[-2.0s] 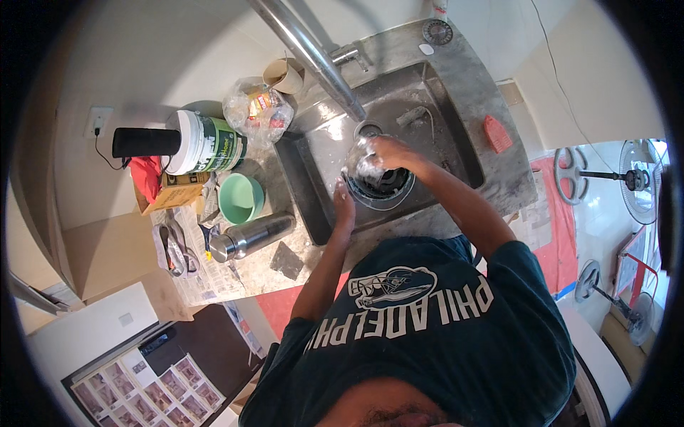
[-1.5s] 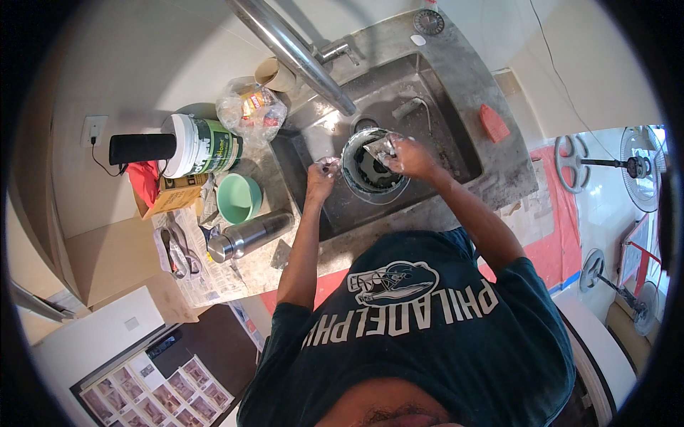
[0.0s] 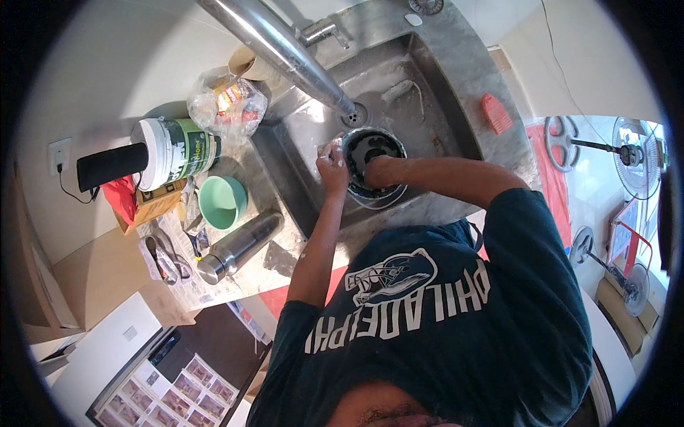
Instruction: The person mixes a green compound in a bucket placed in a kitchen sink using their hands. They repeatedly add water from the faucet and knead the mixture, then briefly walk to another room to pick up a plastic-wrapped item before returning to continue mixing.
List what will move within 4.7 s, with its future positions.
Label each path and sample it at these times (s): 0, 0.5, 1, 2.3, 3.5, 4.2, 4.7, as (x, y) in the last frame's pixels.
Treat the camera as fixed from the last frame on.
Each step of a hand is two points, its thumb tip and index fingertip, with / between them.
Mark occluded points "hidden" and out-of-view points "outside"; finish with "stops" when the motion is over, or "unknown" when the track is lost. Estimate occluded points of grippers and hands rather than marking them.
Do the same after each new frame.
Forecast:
right hand: (380, 185)/(377, 182) (381, 178)/(378, 174) (363, 179)/(367, 181) (387, 188)/(383, 185) (352, 176)/(351, 173) (357, 180)/(357, 178) (366, 180)/(365, 176)

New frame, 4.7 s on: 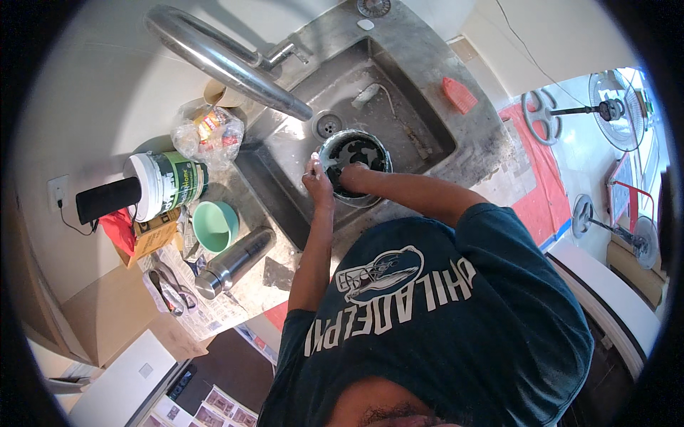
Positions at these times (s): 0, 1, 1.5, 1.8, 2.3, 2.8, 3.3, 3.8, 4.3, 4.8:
flat metal scraper: hidden hidden (332, 190) (331, 179) (330, 187) (330, 178) (329, 171) (329, 164) (334, 159) (339, 155)
left hand: (315, 158)/(320, 153) (313, 176)/(314, 167) (310, 178)/(318, 171) (316, 181)/(326, 176) (314, 177)/(328, 175) (319, 179)/(329, 175) (312, 151)/(317, 140) (302, 167)/(310, 156) (298, 170)/(315, 156) (286, 170)/(305, 151)
right hand: (351, 187)/(350, 183) (348, 188)/(346, 180) (348, 201)/(353, 195) (339, 193)/(341, 190) (344, 194)/(347, 191) (329, 172)/(332, 168) (332, 180)/(334, 180) (330, 165)/(332, 164) (329, 184)/(330, 180) (342, 178)/(345, 175)

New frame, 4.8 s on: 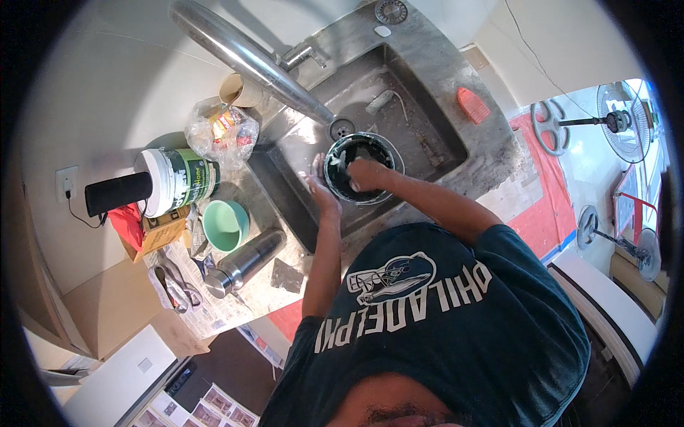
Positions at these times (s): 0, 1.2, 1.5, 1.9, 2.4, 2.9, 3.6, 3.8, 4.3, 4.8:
left hand: (299, 172)/(318, 154) (325, 171)/(322, 164) (332, 156)/(332, 144) (334, 155)/(334, 145) (332, 155)/(334, 146) (334, 158)/(336, 150) (335, 160)/(336, 154) (331, 158)/(334, 151) (330, 158)/(334, 161) (332, 161)/(333, 152)
right hand: (354, 182)/(356, 179) (363, 186)/(364, 183) (370, 182)/(368, 178) (367, 193)/(365, 191) (368, 193)/(364, 191) (363, 197)/(361, 195) (347, 168)/(348, 165) (350, 171)/(350, 166) (370, 199)/(369, 196) (349, 193)/(351, 190)

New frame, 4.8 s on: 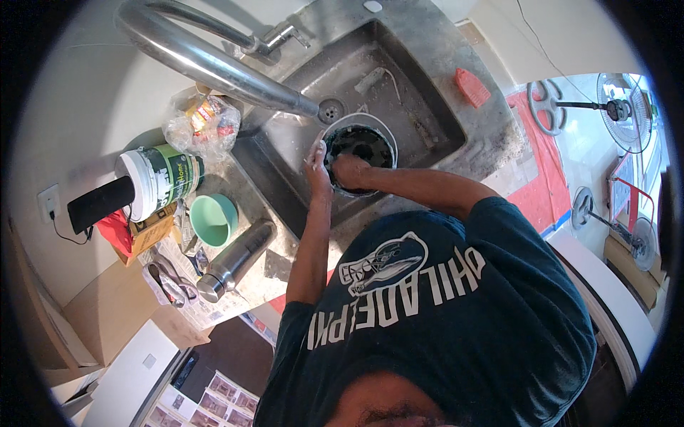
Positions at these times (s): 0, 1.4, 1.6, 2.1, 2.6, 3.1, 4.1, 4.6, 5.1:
flat metal scraper: hidden hidden (360, 173) hidden hidden hidden hidden (354, 151) (359, 179)
left hand: (320, 145)/(322, 135) (316, 158)/(324, 149) (319, 148)/(329, 145) (312, 149)/(323, 148) (314, 146)/(327, 144) (312, 142)/(325, 140) (314, 146)/(327, 144) (312, 151)/(328, 149) (318, 149)/(326, 143)
right hand: (340, 176)/(342, 172) (355, 182)/(354, 179) (365, 178)/(367, 171) (363, 174)/(361, 169) (357, 175)/(356, 173) (358, 171)/(357, 167) (353, 172)/(351, 169) (355, 153)/(356, 149) (372, 175)/(372, 173)

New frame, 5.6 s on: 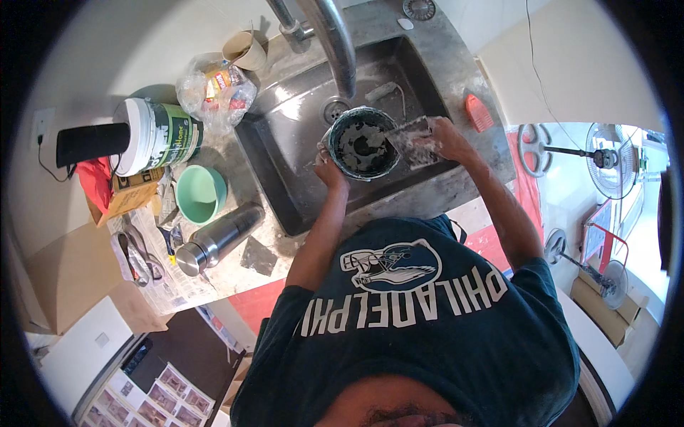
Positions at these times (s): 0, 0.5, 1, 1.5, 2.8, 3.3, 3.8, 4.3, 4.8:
flat metal scraper: (413, 143) (378, 168) (364, 149) (383, 139) (338, 112) (392, 127) (367, 131) hidden hidden
left hand: (320, 144)/(334, 144) (322, 142)/(336, 146) (322, 143)/(337, 145) (331, 159)/(342, 164) (327, 129)/(333, 136) (328, 124)/(330, 124) (320, 118)/(321, 124) (331, 119)/(331, 136) (333, 118)/(333, 132)
right hand: (407, 147)/(410, 136) (378, 169)/(383, 159) (366, 158)/(371, 150) (379, 138)/(380, 131) (347, 102)/(346, 96) (394, 127)/(396, 116) (371, 145)/(365, 134) (351, 170)/(348, 167) (351, 173)/(350, 168)

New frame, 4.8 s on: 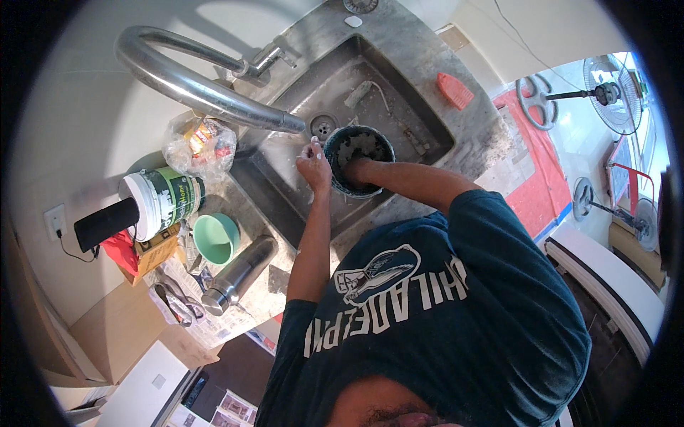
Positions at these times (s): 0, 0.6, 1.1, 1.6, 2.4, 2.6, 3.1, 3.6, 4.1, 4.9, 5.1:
small dark bucket with wire handle: (358, 161) (358, 163) (359, 162) (352, 167) (348, 167) (349, 162) (333, 152) (340, 153) (342, 154) (341, 148) (340, 148)
flat metal scraper: hidden hidden hidden (339, 176) (329, 150) (326, 151) (319, 154) hidden hidden (320, 149) (331, 155)
left hand: (314, 139)/(320, 151) (312, 142)/(318, 152) (313, 143)/(320, 154) (310, 173)/(318, 175) (311, 172)/(309, 167) (311, 175)/(313, 172) (304, 179)/(308, 172) (295, 159)/(297, 155) (296, 160)/(298, 156) (298, 157)/(298, 152) (297, 159)/(308, 153)
right hand: (354, 181)/(351, 176) (347, 180)/(344, 175) (343, 176)/(341, 171) (341, 178)/(343, 172) (328, 167)/(331, 166) (326, 171)/(329, 170) (323, 164)/(327, 159) (322, 171)/(323, 170) (321, 162)/(323, 160) (319, 149)/(324, 147) (336, 159)/(338, 155)

